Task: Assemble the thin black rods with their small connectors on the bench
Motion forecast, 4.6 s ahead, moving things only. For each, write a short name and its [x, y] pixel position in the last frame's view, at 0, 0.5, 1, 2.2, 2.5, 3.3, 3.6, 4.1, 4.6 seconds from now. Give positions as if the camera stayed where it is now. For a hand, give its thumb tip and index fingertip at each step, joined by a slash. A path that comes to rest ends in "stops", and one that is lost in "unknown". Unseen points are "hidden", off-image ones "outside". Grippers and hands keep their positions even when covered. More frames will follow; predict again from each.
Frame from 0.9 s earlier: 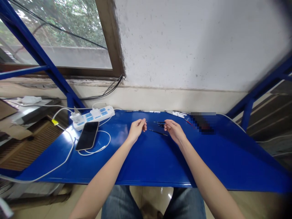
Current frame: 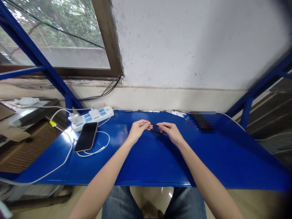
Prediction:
thin black rod: hidden hidden hidden [163, 126] [161, 124] [159, 122] [158, 123] [158, 122] [156, 124]
left hand: [151, 123]/[150, 124] [143, 122]/[145, 123] [143, 128]/[145, 126] [147, 125]/[147, 126] [149, 124]/[148, 123] [147, 120]/[145, 126] [148, 121]/[147, 122] [150, 123]/[149, 121] [152, 124]/[151, 124]
right hand: [159, 126]/[156, 125] [162, 128]/[159, 127] [158, 132]/[156, 131] [165, 130]/[164, 130] [162, 125]/[162, 127] [163, 122]/[163, 123] [162, 123]/[161, 123] [164, 121]/[161, 121] [160, 125]/[158, 124]

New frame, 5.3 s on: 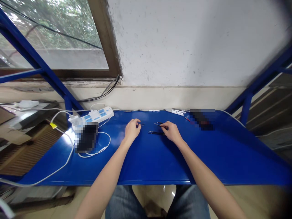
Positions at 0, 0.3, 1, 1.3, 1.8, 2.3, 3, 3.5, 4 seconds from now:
thin black rod: hidden hidden hidden [163, 124] [163, 126] [158, 122] [157, 122] [155, 127] [159, 126]
left hand: [140, 125]/[141, 123] [141, 127]/[142, 125] [146, 125]/[147, 126] [147, 125]/[148, 127] [147, 124]/[149, 126] [147, 120]/[147, 123] [151, 123]/[150, 121] [151, 123]/[150, 125] [147, 124]/[148, 121]
right hand: [162, 127]/[159, 127] [160, 129]/[157, 129] [159, 129]/[156, 127] [167, 126]/[165, 124] [166, 127]/[165, 128] [163, 121]/[163, 123] [162, 121]/[160, 122] [157, 129]/[156, 130] [162, 128]/[160, 129]

